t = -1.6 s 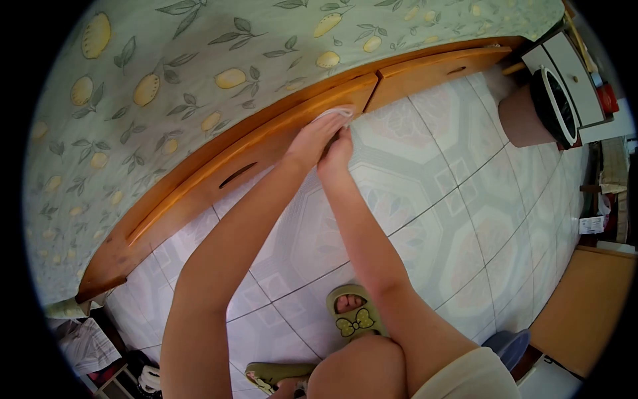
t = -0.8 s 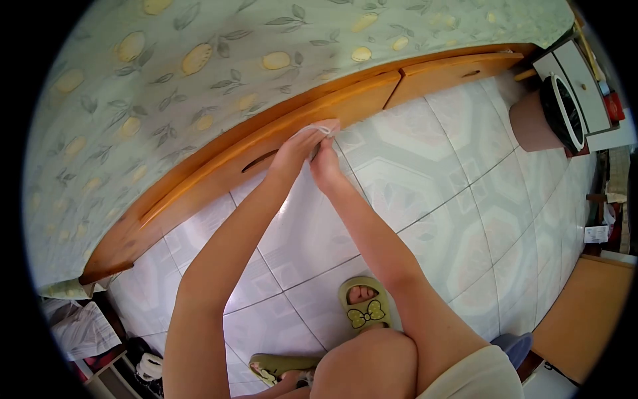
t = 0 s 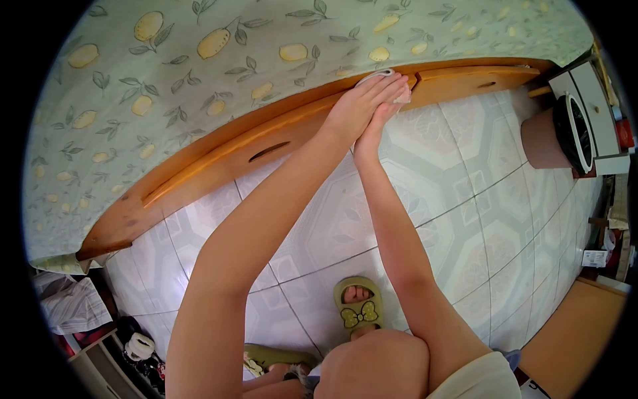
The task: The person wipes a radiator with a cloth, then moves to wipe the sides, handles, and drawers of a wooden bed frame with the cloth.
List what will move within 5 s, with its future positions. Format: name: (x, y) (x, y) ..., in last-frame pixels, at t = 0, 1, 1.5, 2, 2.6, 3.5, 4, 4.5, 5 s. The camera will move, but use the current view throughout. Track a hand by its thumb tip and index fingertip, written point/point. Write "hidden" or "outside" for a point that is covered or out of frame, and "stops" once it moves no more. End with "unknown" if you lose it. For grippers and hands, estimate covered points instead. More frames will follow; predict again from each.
pale pink cleaning cloth: (389, 86) (376, 94) (380, 96) (290, 143) (355, 110) (190, 188) (221, 171) (310, 134) (295, 154)
left hand: (371, 107)/(404, 88) (345, 124)/(359, 96) (360, 112)/(384, 89) (262, 159)/(291, 143) (330, 121)/(361, 101) (224, 222)/(202, 203) (263, 203)/(239, 178) (310, 161)/(308, 146) (283, 169)/(273, 160)
right hand: (387, 103)/(402, 88) (371, 104)/(397, 78) (368, 106)/(402, 93) (284, 147)/(312, 141) (341, 114)/(378, 105) (207, 198)/(182, 197) (245, 175)/(219, 177) (318, 149)/(297, 138) (303, 166)/(299, 141)

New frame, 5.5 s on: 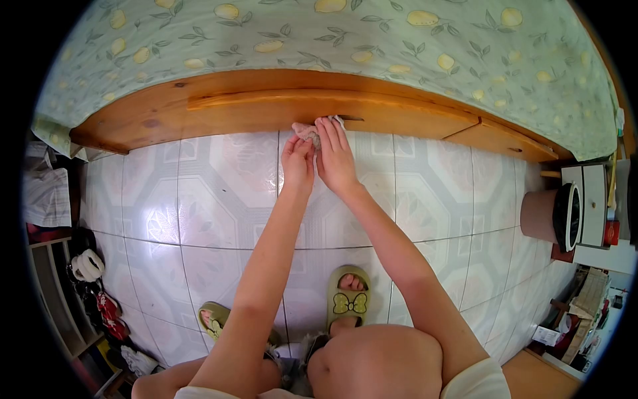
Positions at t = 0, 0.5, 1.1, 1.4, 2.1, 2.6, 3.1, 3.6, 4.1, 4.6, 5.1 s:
pale pink cleaning cloth: (315, 131) (350, 130) (323, 126) (356, 127) (326, 126) (351, 129) (320, 136) (284, 102) (220, 101) (252, 103) (367, 104)
left hand: (307, 139)/(302, 130) (342, 152)/(339, 135) (314, 142)/(312, 124) (343, 143)/(347, 125) (316, 143)/(311, 124) (344, 145)/(344, 127) (302, 141)/(295, 129) (279, 128)/(277, 98) (226, 115)/(221, 95) (240, 100)/(239, 91) (378, 138)/(374, 99)
right hand: (322, 151)/(319, 123) (341, 149)/(350, 121) (320, 147)/(323, 120) (343, 148)/(353, 121) (329, 155)/(320, 124) (342, 152)/(353, 121) (332, 154)/(341, 128) (323, 110)/(315, 95) (235, 127)/(231, 101) (287, 109)/(275, 100) (407, 114)/(405, 107)

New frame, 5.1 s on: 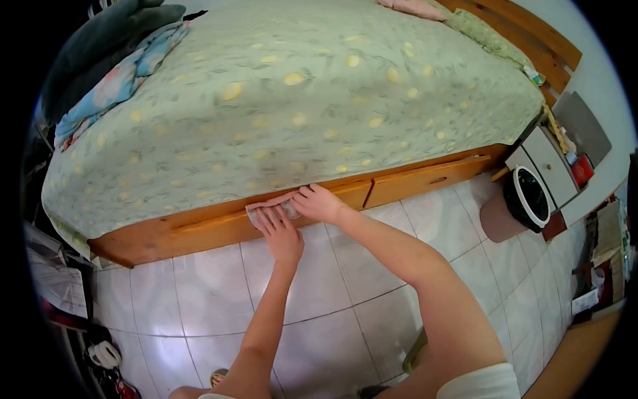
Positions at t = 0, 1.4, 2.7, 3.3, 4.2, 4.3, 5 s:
pale pink cleaning cloth: (273, 209) (392, 179) hidden (397, 175) (425, 172) (433, 170) (422, 172)
left hand: (292, 229)/(276, 205) (390, 196)/(386, 174) (393, 165)/(388, 155) (387, 195)/(392, 174) (417, 184)/(422, 170) (426, 182)/(431, 169) (410, 183)/(419, 170)
right hand: (302, 206)/(299, 201) (412, 180)/(409, 170) (400, 160)/(402, 145) (407, 180)/(403, 168) (435, 176)/(432, 166) (442, 175)/(441, 165) (429, 177)/(428, 168)

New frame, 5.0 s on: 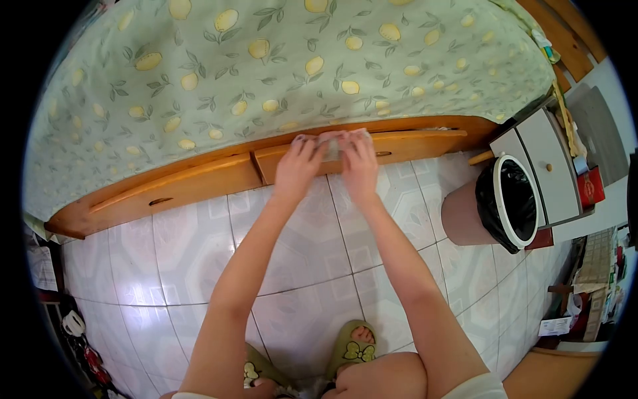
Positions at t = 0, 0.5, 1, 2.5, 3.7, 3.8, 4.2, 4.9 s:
pale pink cleaning cloth: (332, 145) (276, 155) (356, 142) (452, 118) hidden hidden (356, 143) (272, 156)
left hand: (310, 159)/(324, 141) (261, 168)/(270, 152) (342, 154)/(352, 139) (415, 132)/(423, 105) (423, 123)/(428, 109) (391, 123)/(399, 111) (306, 160)/(317, 142) (285, 201)/(277, 176)
right hand: (346, 152)/(342, 139) (289, 160)/(283, 149) (367, 150)/(361, 136) (425, 101)/(438, 88) (446, 111)/(455, 108) (422, 114)/(433, 105) (317, 149)/(331, 125) (281, 170)/(261, 160)

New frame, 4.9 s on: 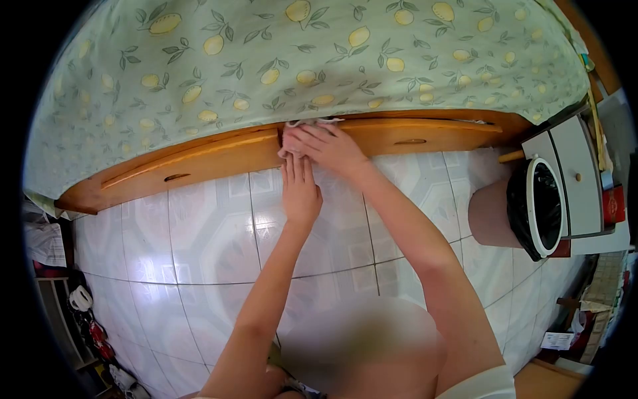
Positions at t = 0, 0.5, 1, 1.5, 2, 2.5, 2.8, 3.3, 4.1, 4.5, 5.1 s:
pale pink cleaning cloth: (301, 135) (401, 129) (355, 130) (299, 135) (350, 134) (326, 136) (305, 128) (374, 129) (458, 134) (448, 141) (489, 137)
left hand: (312, 184)/(305, 156) (368, 186)/(377, 154) (346, 192)/(345, 158) (296, 161)/(303, 155) (341, 149)/(351, 158) (316, 146)/(328, 144) (292, 144)/(301, 131) (360, 142)/(365, 136) (444, 139)/(446, 138) (436, 148)/(436, 146) (481, 146)/(480, 149)
right hand: (310, 151)/(289, 138) (399, 146)/(392, 122) (347, 147)/(326, 127) (299, 149)/(272, 137) (367, 143)/(342, 131) (327, 156)/(311, 135) (302, 151)/(280, 135) (376, 151)/(368, 131) (452, 141)/(463, 129) (442, 146)/(462, 139) (481, 135)/(497, 135)

